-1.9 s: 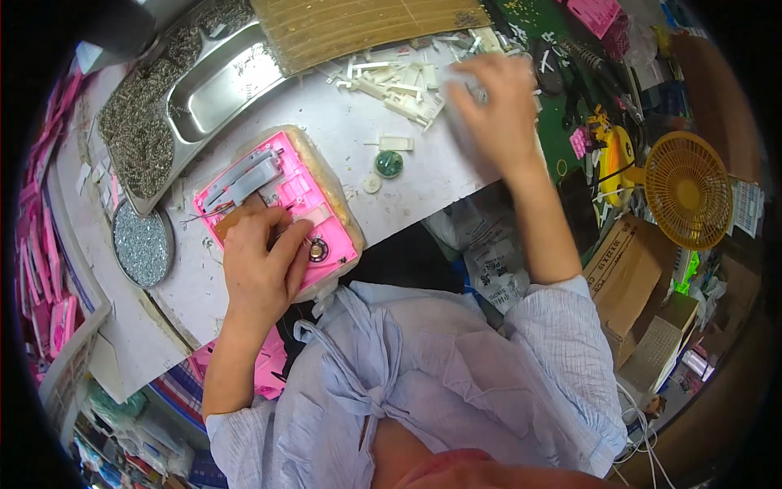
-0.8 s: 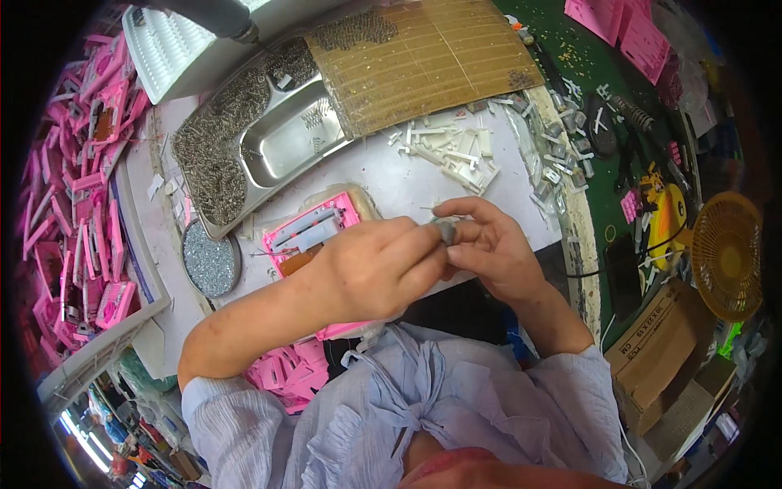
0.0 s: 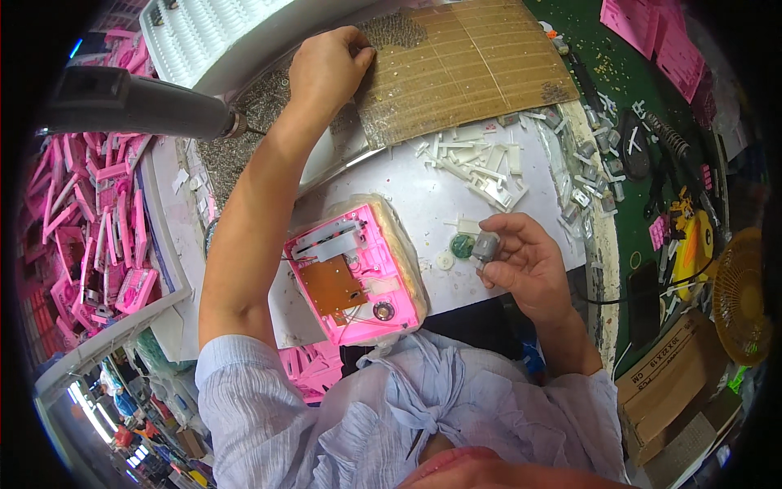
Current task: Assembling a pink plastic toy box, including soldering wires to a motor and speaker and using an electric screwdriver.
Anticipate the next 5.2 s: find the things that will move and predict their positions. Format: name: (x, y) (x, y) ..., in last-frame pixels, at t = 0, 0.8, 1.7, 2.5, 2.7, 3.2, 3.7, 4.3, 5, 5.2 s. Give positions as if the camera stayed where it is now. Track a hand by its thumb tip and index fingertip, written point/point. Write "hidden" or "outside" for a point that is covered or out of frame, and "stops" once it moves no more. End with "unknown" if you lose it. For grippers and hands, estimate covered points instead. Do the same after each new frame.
small grey motor-like part: (486, 246) (503, 228) (403, 305) (386, 308) (378, 317) (372, 318) (385, 293) (375, 251) (377, 252) (372, 257)
bunch of thin coloured wires: (281, 264) (281, 264) (281, 264) (281, 264) (281, 264) (281, 264) (281, 264) (295, 271) (312, 279) (310, 284)
left hand: (369, 53)/(361, 47) (365, 50)/(358, 47) (385, 319)/(381, 302) (376, 318)/(366, 313) (366, 322)/(355, 321) (367, 318)/(358, 316) (364, 304)/(349, 295) (313, 268)/(299, 253) (321, 288)/(310, 284) (323, 292)/(310, 291)
right hand: (484, 273)/(480, 223) (502, 251)/(505, 208) (416, 322)/(397, 279) (388, 311)/(374, 270) (390, 320)/(368, 293) (396, 326)/(375, 323) (411, 295)/(391, 285) (393, 253)/(383, 237) (398, 251)/(384, 238) (401, 251)/(385, 239)

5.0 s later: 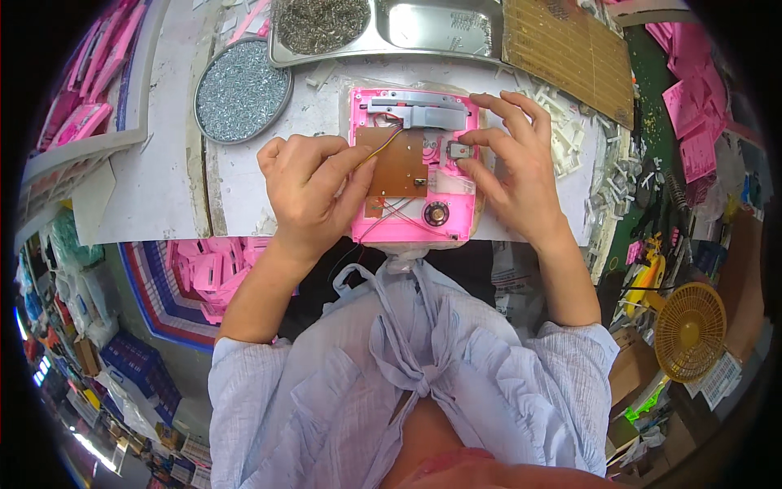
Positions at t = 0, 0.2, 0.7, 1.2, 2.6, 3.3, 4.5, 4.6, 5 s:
bunch of thin coloured wires: (385, 143) (382, 147) (371, 153) (372, 153) hidden (440, 143) (462, 144) stops
left hand: (365, 164)/(364, 150) (366, 169)/(363, 159) (362, 164)/(359, 154) (354, 162)/(351, 152) (453, 162)/(451, 147) (418, 150)/(413, 140) (440, 158)/(438, 148) stops
right hand: (470, 161)/(469, 141) (481, 161)/(479, 141) (412, 143)/(410, 128) (411, 146)/(409, 135) (644, 240)/(640, 226) (684, 236)/(685, 225) (516, 217)/(529, 200) stops

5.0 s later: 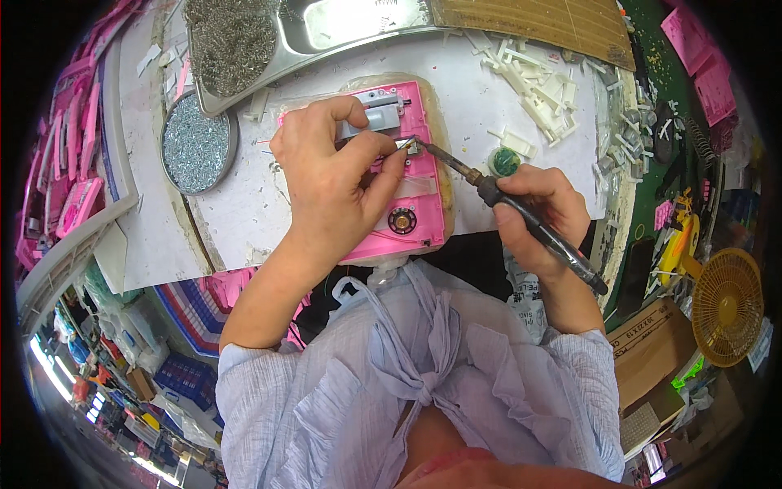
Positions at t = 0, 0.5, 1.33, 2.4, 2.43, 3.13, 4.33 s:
black soldering iron: (512, 207) (519, 209) (517, 219) (498, 228) (498, 229) (509, 230) (510, 228)
bunch of thin coloured wires: (398, 145) (397, 144) (367, 141) (366, 141) (365, 141) (365, 142) (363, 147)
right hand: (491, 208)/(502, 183) (497, 208)/(510, 183) (496, 221)/(509, 195) (478, 224)/(488, 215) (477, 224)/(484, 217) (489, 227)/(506, 217) (491, 226)/(506, 215)

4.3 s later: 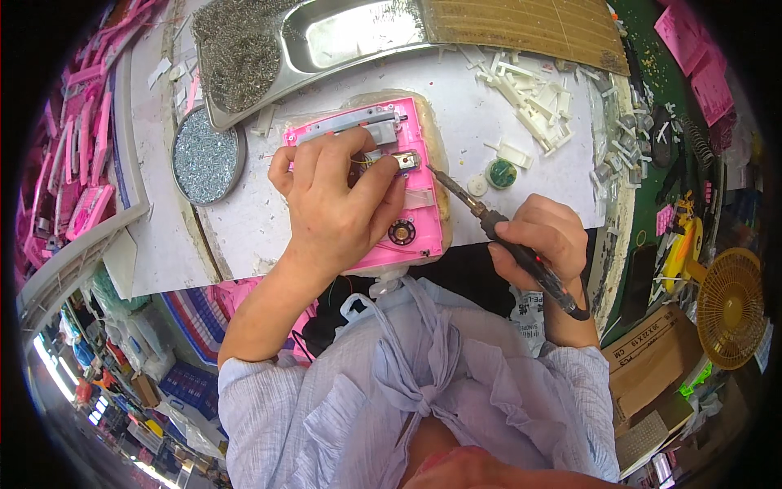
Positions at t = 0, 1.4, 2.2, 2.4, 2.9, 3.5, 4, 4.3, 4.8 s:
black soldering iron: (507, 237) (378, 113) (471, 199) (452, 221) (452, 215) (459, 216) (453, 209) (451, 206) (450, 202)
bunch of thin coloured wires: (365, 161) (342, 142) (360, 155) (361, 155) (357, 155) (358, 154) (352, 161) stops
left hand: (393, 185)/(387, 166) (343, 155)/(341, 149) (347, 162)/(340, 162) (346, 163)/(338, 163) (345, 162)/(336, 162) (346, 164)/(339, 162) (350, 162)/(339, 162) stops
right hand: (489, 236)/(501, 224) (358, 140)/(347, 83) (452, 202)/(464, 177) (439, 218)/(439, 206) (435, 212)/(428, 201) (446, 213)/(442, 198) (443, 204)/(434, 190) (441, 200)/(429, 186) (440, 200)/(437, 177)

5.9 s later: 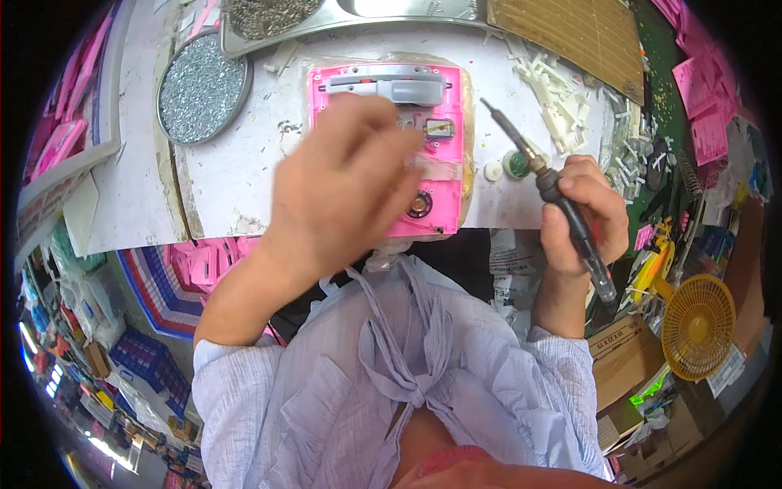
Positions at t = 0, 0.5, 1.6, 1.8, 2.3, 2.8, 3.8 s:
black soldering iron: (556, 199) (508, 145) (524, 233) (518, 229) (541, 221) (544, 234) (535, 213)
thin speaker wires: hidden (427, 142) (408, 189) (410, 190) (415, 187) (408, 186) (414, 187)
left hand: (400, 155)/(406, 135) (417, 153)/(418, 139) (391, 190)/(409, 175) stops
right hand: (536, 199)/(564, 174) (468, 158)/(495, 109) (501, 233)/(508, 216) (496, 231)/(498, 210) (520, 214)/(526, 196) (526, 233)/(533, 208) (509, 207)/(514, 191)

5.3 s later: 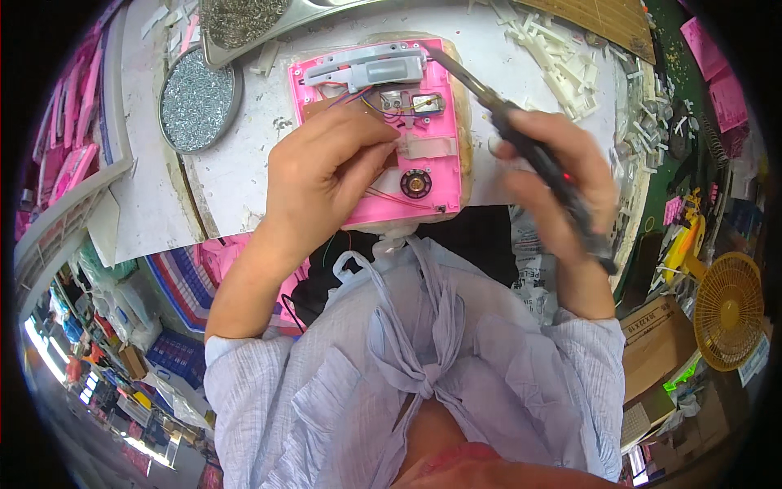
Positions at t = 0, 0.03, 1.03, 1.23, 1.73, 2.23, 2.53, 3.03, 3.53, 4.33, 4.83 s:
black soldering iron: (527, 147) (509, 138) (479, 83) (470, 80) (556, 143) (532, 210) (529, 206) (526, 204) (525, 200) (547, 209) (548, 211)
thin speaker wires: (398, 142) (397, 141) (419, 126) (414, 122) (406, 153) (408, 169) stops
left hand: (385, 149)/(389, 136) (383, 145)/(386, 132) (409, 133)/(400, 127) (412, 134)/(403, 123) (393, 159)/(395, 147) (391, 168)/(398, 154) stops
right hand: (491, 184)/(505, 131) (476, 184)/(484, 132) (433, 131)/(450, 62) (428, 128)/(443, 60) (534, 172)/(550, 128) (519, 218)/(520, 192) (514, 215)/(515, 189) (513, 214)/(513, 186) (510, 209)/(510, 181) (533, 216)/(537, 186) (534, 217)/(540, 189)

